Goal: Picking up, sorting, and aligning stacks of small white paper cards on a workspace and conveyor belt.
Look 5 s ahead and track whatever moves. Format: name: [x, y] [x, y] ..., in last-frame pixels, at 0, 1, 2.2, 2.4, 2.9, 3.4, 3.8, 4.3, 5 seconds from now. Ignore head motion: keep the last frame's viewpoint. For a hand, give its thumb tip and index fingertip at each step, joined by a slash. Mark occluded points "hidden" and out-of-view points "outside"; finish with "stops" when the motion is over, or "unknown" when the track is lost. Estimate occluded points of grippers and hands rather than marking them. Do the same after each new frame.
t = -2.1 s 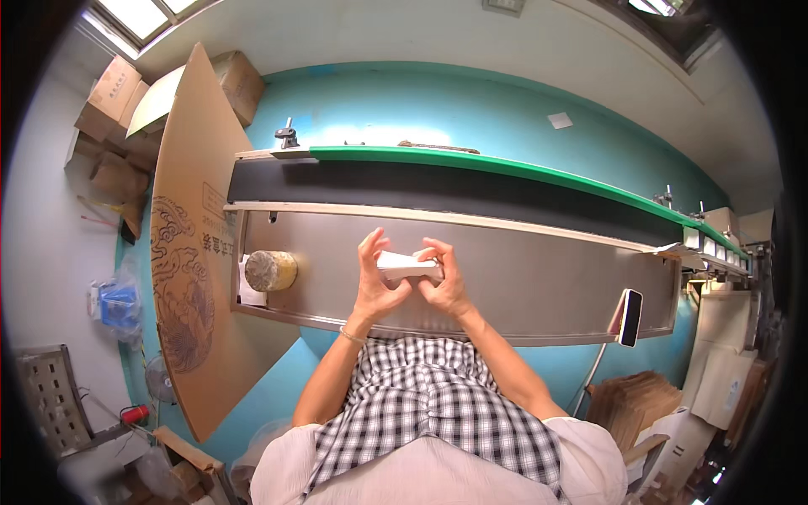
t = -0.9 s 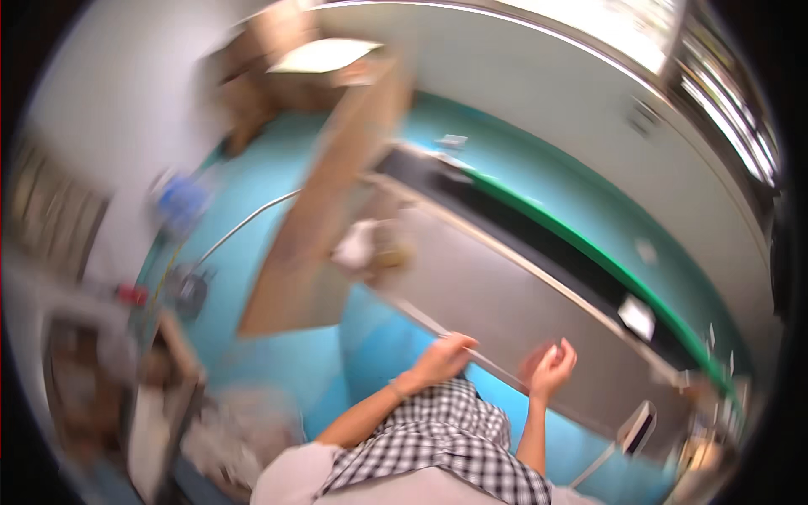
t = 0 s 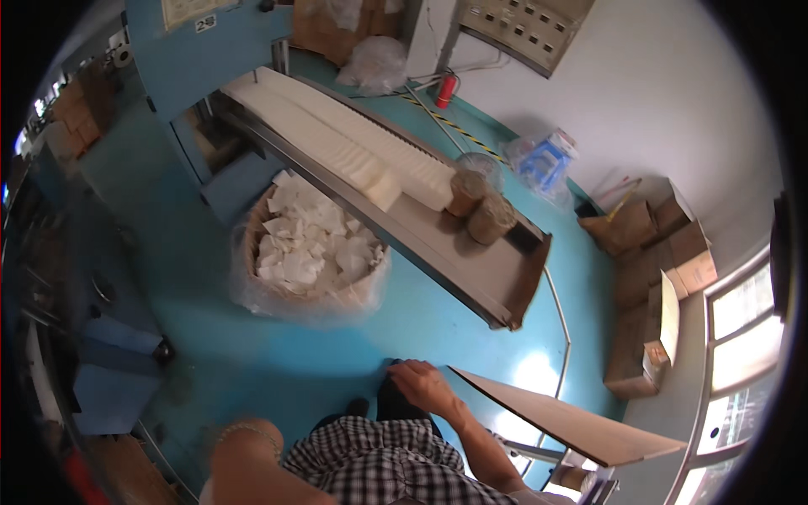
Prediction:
long row of folded white paper: [366, 136] [366, 136] [382, 146] [383, 150] [386, 155] [393, 159] [415, 170] [464, 167] [458, 168]
grey cylindrical weight: [491, 218] [453, 183] [371, 182] stops
brown cylindrical weight: [466, 192] [466, 192] [466, 192] [466, 192] [466, 192] [466, 192] [466, 192] [466, 192] [375, 105]
right hand: [396, 380]/[394, 372] [446, 254]/[467, 218] [448, 203]/[449, 226] [449, 207]/[451, 232] [444, 201]/[447, 217] [450, 202]/[458, 223] [460, 224]/[493, 225] [510, 246]/[535, 237] [369, 111]/[383, 76]

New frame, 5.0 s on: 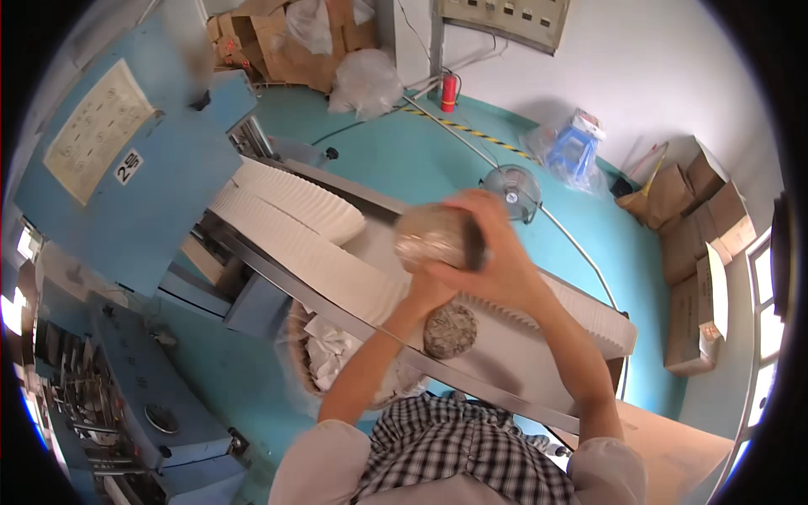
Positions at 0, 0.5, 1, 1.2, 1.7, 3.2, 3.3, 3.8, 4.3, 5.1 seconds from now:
long row of folded white paper: [555, 307] [526, 289] [552, 301] [543, 295] [599, 310] outside outside outside outside outside
brown cylindrical weight: [438, 239] [364, 229] [377, 229] [377, 229] [377, 229] hidden hidden hidden hidden hidden
left hand: [472, 278]/[458, 241] [466, 267]/[448, 230] [487, 297]/[490, 240] [495, 302]/[496, 247] [523, 284]/[526, 230] outside/[635, 496] outside/[632, 498] outside outside outside
right hand: [442, 274]/[450, 209] [373, 248]/[374, 220] [598, 336]/[634, 318] [574, 343]/[606, 302] [609, 343]/[642, 316] outside outside outside outside outside

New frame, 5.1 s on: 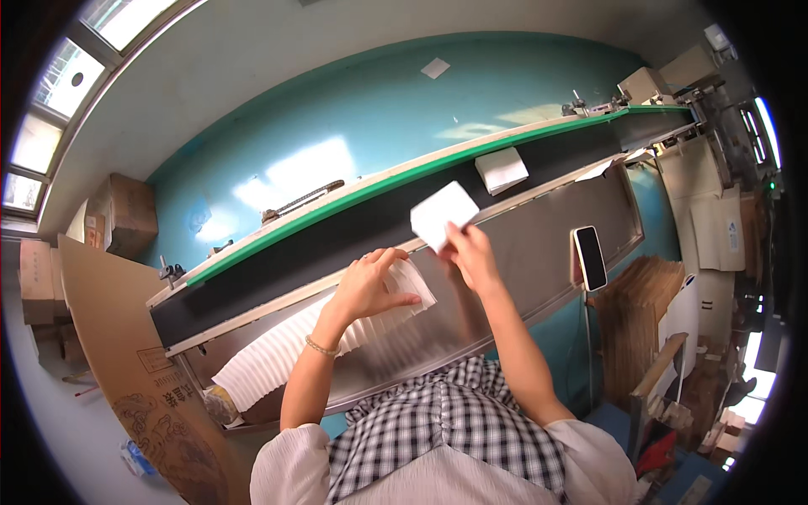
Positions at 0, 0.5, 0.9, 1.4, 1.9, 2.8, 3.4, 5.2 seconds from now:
long row of folded white paper: [309, 335] [306, 331] [299, 333] [293, 338] [291, 335] [286, 343] [281, 341] [270, 350]
small white paper stack: [444, 215] [465, 172] [465, 172] [465, 172] [465, 172] [465, 172] [465, 172] hidden
small white paper stack: hidden [395, 284] [439, 180] stops
small white paper stack: hidden hidden hidden [398, 225] [471, 174] stops
small white paper stack: hidden hidden hidden hidden [385, 271] [578, 160] stops
small white paper stack: hidden hidden hidden hidden hidden [345, 290] [540, 175] [540, 175]
small white paper stack: hidden hidden hidden hidden hidden hidden [324, 301] [489, 199]
left hand: [419, 300]/[403, 260] [408, 305]/[396, 258] [409, 307]/[398, 257] [400, 305]/[386, 263] [393, 306]/[377, 266] [386, 308]/[372, 254] [382, 312]/[365, 262] [357, 323]/[336, 275]
right hand: [443, 232]/[439, 236] [423, 277]/[418, 275] [427, 246]/[426, 242] [429, 239]/[427, 241] [418, 262]/[417, 266] [380, 274]/[393, 259] [378, 280]/[386, 269] [343, 293]/[353, 281]

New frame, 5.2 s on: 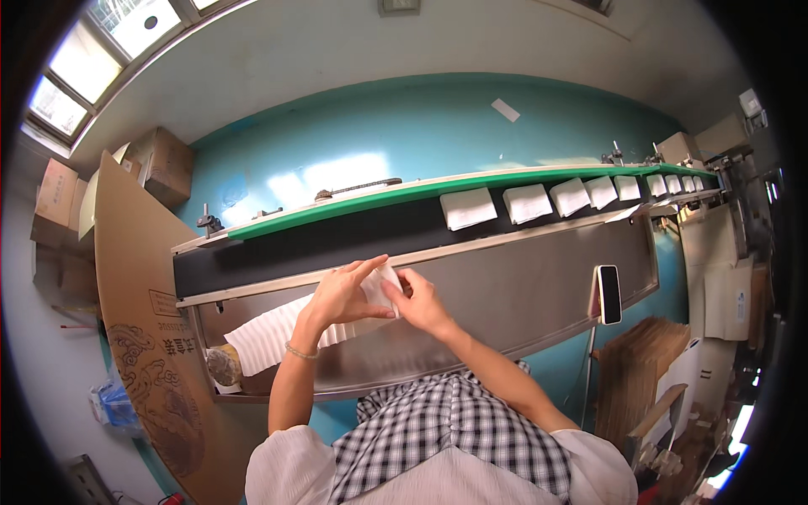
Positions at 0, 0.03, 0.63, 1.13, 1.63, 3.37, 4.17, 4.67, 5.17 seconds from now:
small white paper stack: [386, 285] [392, 286] [430, 204] [430, 204] [430, 204] [430, 204] hidden hidden hidden
small white paper stack: hidden hidden [360, 283] [383, 212] [383, 212] [383, 212] hidden hidden hidden
small white paper stack: hidden hidden hidden [330, 284] [437, 194] [437, 194] [437, 194] [437, 194] hidden
small white paper stack: hidden hidden hidden hidden hidden [279, 241] [298, 220] stops
small white paper stack: hidden hidden hidden hidden hidden hidden [334, 285] [352, 261] [345, 270]
left hand: [392, 315]/[381, 265] [391, 316]/[381, 266] [379, 320]/[370, 273] [375, 317]/[366, 267] [363, 313]/[355, 272] [336, 314]/[327, 276] [327, 318]/[318, 272] [327, 316]/[315, 278] [328, 315]/[313, 277]
right hand: [382, 285]/[392, 277] [386, 283]/[393, 278] [379, 287]/[383, 285] [384, 277]/[391, 270] [391, 253]/[392, 253] [369, 253]/[366, 255] [342, 291]/[347, 300] [369, 266]/[367, 263] [360, 266]/[363, 259]

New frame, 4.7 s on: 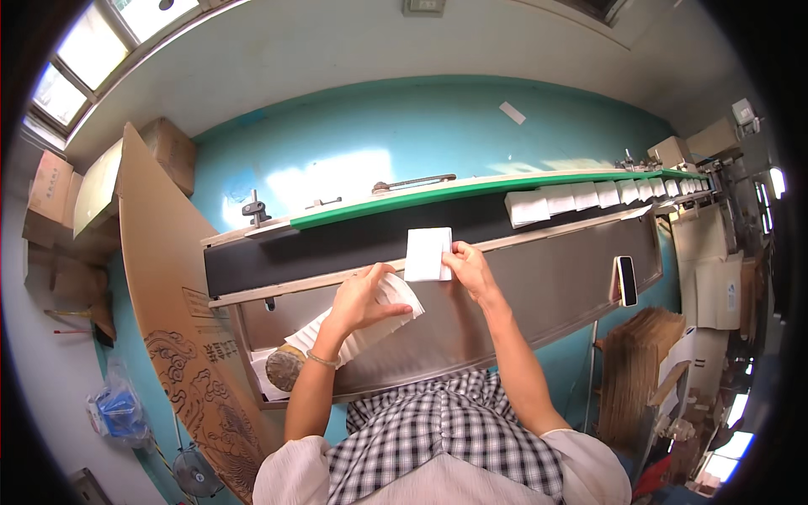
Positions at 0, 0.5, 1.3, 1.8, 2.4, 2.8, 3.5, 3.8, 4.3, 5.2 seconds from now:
small white paper stack: [428, 254] [430, 262] [431, 231] [467, 215] [467, 215] [547, 200] [588, 195] [639, 199] stops
small white paper stack: hidden hidden hidden hidden hidden hidden hidden hidden [408, 282] [518, 226]
left hand: [408, 311]/[389, 272] [409, 309]/[387, 271] [410, 308]/[390, 272] [411, 311]/[391, 270] [405, 316]/[388, 279] [406, 314]/[387, 277] [406, 318]/[389, 281] [403, 320]/[386, 275] [399, 321]/[381, 281] [386, 327]/[368, 278]
right hand: [440, 259]/[435, 256] [441, 258]/[440, 251] [441, 247]/[434, 251] [410, 275]/[418, 260] [459, 239]/[462, 244] [519, 213]/[534, 204] [578, 193]/[593, 214] [452, 263]/[459, 244] [424, 282]/[422, 276] [394, 283]/[396, 276]

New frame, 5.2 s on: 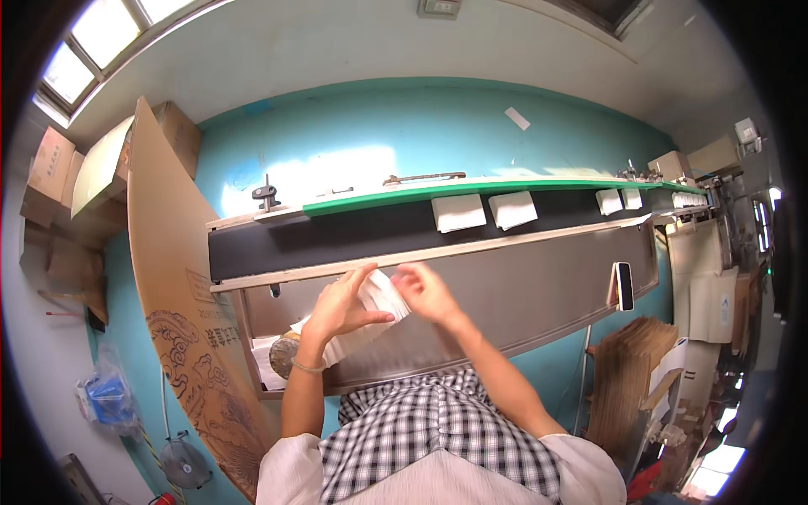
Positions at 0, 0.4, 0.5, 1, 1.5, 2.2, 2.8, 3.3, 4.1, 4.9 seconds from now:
long row of folded white paper: [353, 318] [350, 320] [348, 320] [346, 324] [341, 323] [339, 321] [345, 319] [360, 310] [379, 292] [379, 292]
small white paper stack: hidden [380, 294] [385, 293] [471, 214] stops
small white paper stack: hidden hidden hidden [368, 291] [535, 207] stops
small white paper stack: hidden hidden hidden hidden [360, 297] [439, 214] stops
small white paper stack: hidden hidden hidden hidden hidden hidden hidden [386, 301] [483, 208] [483, 208]
small white paper stack: hidden hidden hidden hidden hidden hidden hidden hidden [405, 285] [488, 211]
left hand: [390, 317]/[374, 267] [386, 316]/[370, 273] [386, 316]/[369, 276] [372, 320]/[357, 273] [361, 324]/[344, 278] [354, 330]/[326, 299] [361, 360]/[327, 348] [392, 326]/[345, 285] [399, 306]/[359, 269] [400, 306]/[356, 269]
right hand: [399, 274]/[401, 268] [393, 297]/[392, 296] [399, 286]/[398, 285] [373, 291]/[377, 281] [370, 287]/[376, 276] [367, 290]/[368, 284] [369, 294]/[368, 280] [381, 291]/[387, 281] [398, 281]/[401, 273] [404, 293]/[403, 286]

